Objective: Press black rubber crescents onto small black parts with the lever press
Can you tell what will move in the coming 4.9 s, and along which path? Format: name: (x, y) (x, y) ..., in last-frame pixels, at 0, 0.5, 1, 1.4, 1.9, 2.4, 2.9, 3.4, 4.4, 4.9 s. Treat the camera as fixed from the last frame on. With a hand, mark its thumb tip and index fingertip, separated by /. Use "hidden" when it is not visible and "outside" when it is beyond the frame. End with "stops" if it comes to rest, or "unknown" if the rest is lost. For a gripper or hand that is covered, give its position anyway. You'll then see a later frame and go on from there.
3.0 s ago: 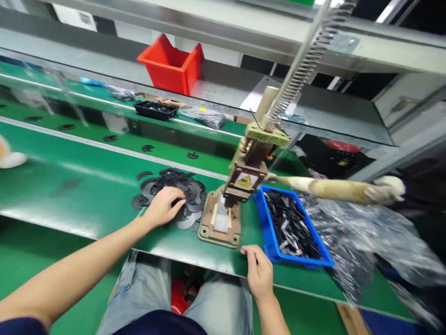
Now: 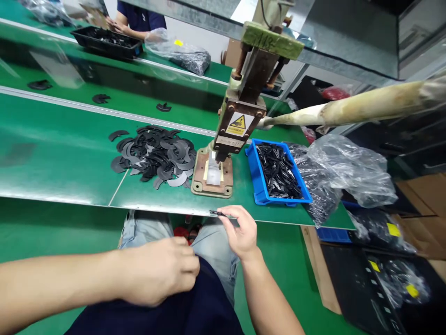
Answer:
wrapped press lever handle: (362, 105) (362, 105) (362, 105) (363, 106) (271, 162) stops
small black clip: (218, 213) (212, 220) (212, 164) (217, 165) stops
black rubber crescent: hidden hidden hidden hidden hidden hidden (179, 175) (191, 186) (208, 166) (210, 164)
left hand: (190, 277)/(189, 279) (215, 217)/(209, 216) (209, 166)/(207, 167) (211, 165)/(216, 167) (208, 163)/(214, 163) (179, 184)/(175, 179) (177, 179)/(178, 178) (193, 188)/(191, 186) (214, 161)/(205, 164) (216, 166)/(212, 163)
right hand: (222, 218)/(221, 212) (218, 222)/(213, 216) (400, 164)/(404, 109) (410, 71)/(350, 77) (263, 197)/(263, 205) (268, 196)/(264, 203) stops

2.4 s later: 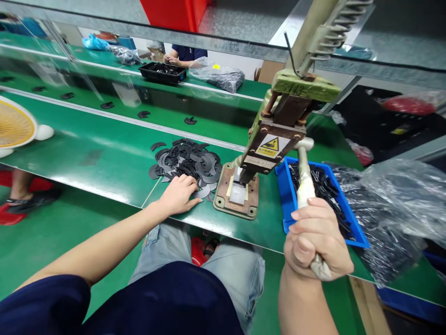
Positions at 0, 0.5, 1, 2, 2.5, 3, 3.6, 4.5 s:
black rubber crescent: hidden (202, 190) (213, 202) (232, 184) (234, 182) (237, 183) stops
left hand: (201, 199)/(198, 192) (200, 193)/(201, 193) (214, 205)/(212, 202) (238, 180)/(228, 181) (240, 185)/(236, 181) (240, 183)/(236, 182) (206, 183)/(207, 175) (218, 188)/(216, 188)

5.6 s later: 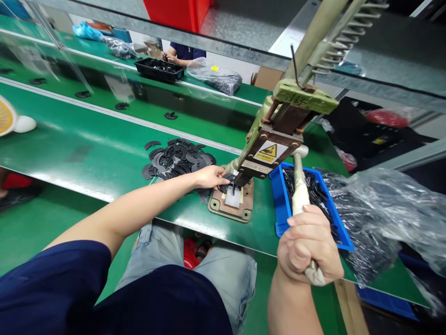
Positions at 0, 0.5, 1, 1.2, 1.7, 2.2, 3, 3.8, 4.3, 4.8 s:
wrapped press lever handle: (301, 199) (300, 198) (418, 162) stops
small black clip: (236, 186) (236, 186) (229, 188) (225, 201) (226, 220) (229, 232) (188, 122) stops
black rubber crescent: (234, 188) (234, 188) (229, 189) (223, 199) (225, 210) (222, 236) (188, 120) stops
black rubber crescent: (229, 178) (227, 185) (213, 186) (199, 196) (213, 217) (222, 230) (188, 120) stops
small black clip: hidden hidden hidden hidden hidden hidden hidden (300, 210) (323, 210) (232, 232)
left hand: (232, 184)/(224, 182) (232, 186)/(224, 182) (230, 183)/(219, 184) (224, 195)/(213, 196) (228, 216)/(214, 216) (233, 217)/(227, 216) (177, 147)/(177, 142) (180, 193)/(174, 176) (188, 202)/(187, 187) (228, 237)/(232, 232)
right hand: (302, 244)/(292, 249) (306, 245)/(292, 252) (317, 185)/(311, 171) (240, 207)/(245, 194) (230, 220)/(228, 218) (235, 230)/(232, 222) (307, 224)/(312, 215) (297, 211)/(300, 210) (320, 211)/(325, 205) (242, 227)/(238, 222)

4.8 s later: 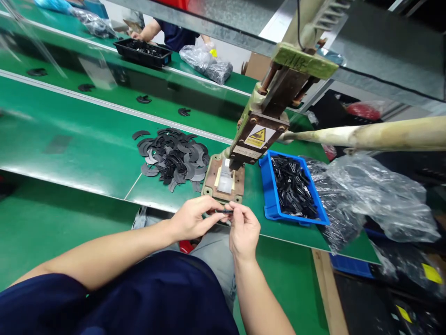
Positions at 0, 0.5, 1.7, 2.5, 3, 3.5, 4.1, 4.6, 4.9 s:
wrapped press lever handle: (376, 136) (376, 136) (404, 135) (290, 179) (288, 176) (288, 177) stops
small black clip: (226, 212) (222, 215) (228, 172) stops
black rubber crescent: hidden hidden hidden hidden (195, 198) (204, 179) (223, 172) stops
left hand: (222, 218)/(226, 213) (219, 219)/(220, 215) (224, 172)/(227, 174) (213, 165)/(216, 166) (191, 218)/(199, 205) (207, 184)/(203, 183) (230, 174)/(224, 171) (233, 172)/(226, 168) (229, 168)/(222, 169)
right hand: (235, 208)/(231, 205) (230, 209)/(225, 210) (398, 114)/(359, 132) (279, 212)/(275, 218) stops

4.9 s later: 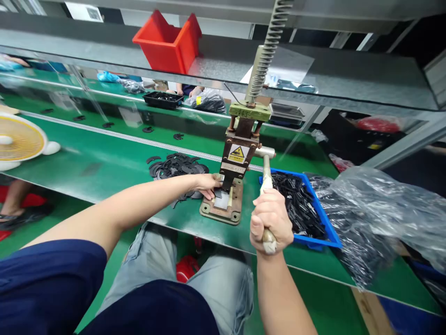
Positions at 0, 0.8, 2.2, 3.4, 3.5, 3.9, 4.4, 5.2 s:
wrapped press lever handle: (267, 189) (270, 191) (264, 185) (317, 147) stops
small black clip: (223, 189) (223, 189) (223, 189) (206, 188) (207, 195) (203, 206) stops
black rubber crescent: (218, 192) (222, 191) (222, 191) (208, 189) (207, 195) (204, 207) (205, 205) (200, 205)
black rubber crescent: hidden hidden (216, 181) (195, 184) (189, 187) (187, 201) (192, 198) (196, 206)
left hand: (225, 185)/(219, 186) (186, 187)/(189, 182) (220, 187)/(216, 187) (208, 187)/(201, 190) (204, 191)/(198, 195) (202, 202)/(198, 207) (205, 202)/(200, 203) (209, 204)/(200, 204)
right hand: (255, 215)/(256, 226) (250, 216)/(256, 226) (256, 211)/(258, 224) (246, 188)/(260, 181) (219, 204)/(226, 196) (206, 208)/(210, 211) (211, 214)/(211, 210) (211, 218)/(209, 214)

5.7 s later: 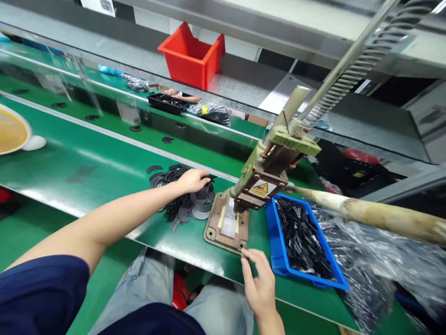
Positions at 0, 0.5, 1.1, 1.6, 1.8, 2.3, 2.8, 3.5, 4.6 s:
wrapped press lever handle: (369, 212) (369, 212) (369, 212) (369, 212) (369, 212) (369, 212) (329, 221) (288, 231) (291, 232)
small black clip: (212, 198) (208, 165) stops
black rubber crescent: (210, 196) (208, 163) stops
black rubber crescent: (208, 193) (208, 163) stops
small black clip: hidden hidden (308, 247) (225, 258) (219, 262) (221, 249) (229, 214) stops
left hand: (211, 179)/(208, 181) (194, 175)/(193, 172) (180, 235)/(182, 231) (216, 263)/(228, 247) (212, 266)/(222, 259) (210, 251)/(217, 247) (223, 214)/(227, 214) (213, 206)/(220, 204) (217, 210)/(211, 210)
right hand: (246, 261)/(242, 252) (293, 254)/(301, 244) (306, 247)/(305, 244) (226, 266)/(228, 264) (223, 268)/(224, 265) (236, 261)/(233, 254) unknown

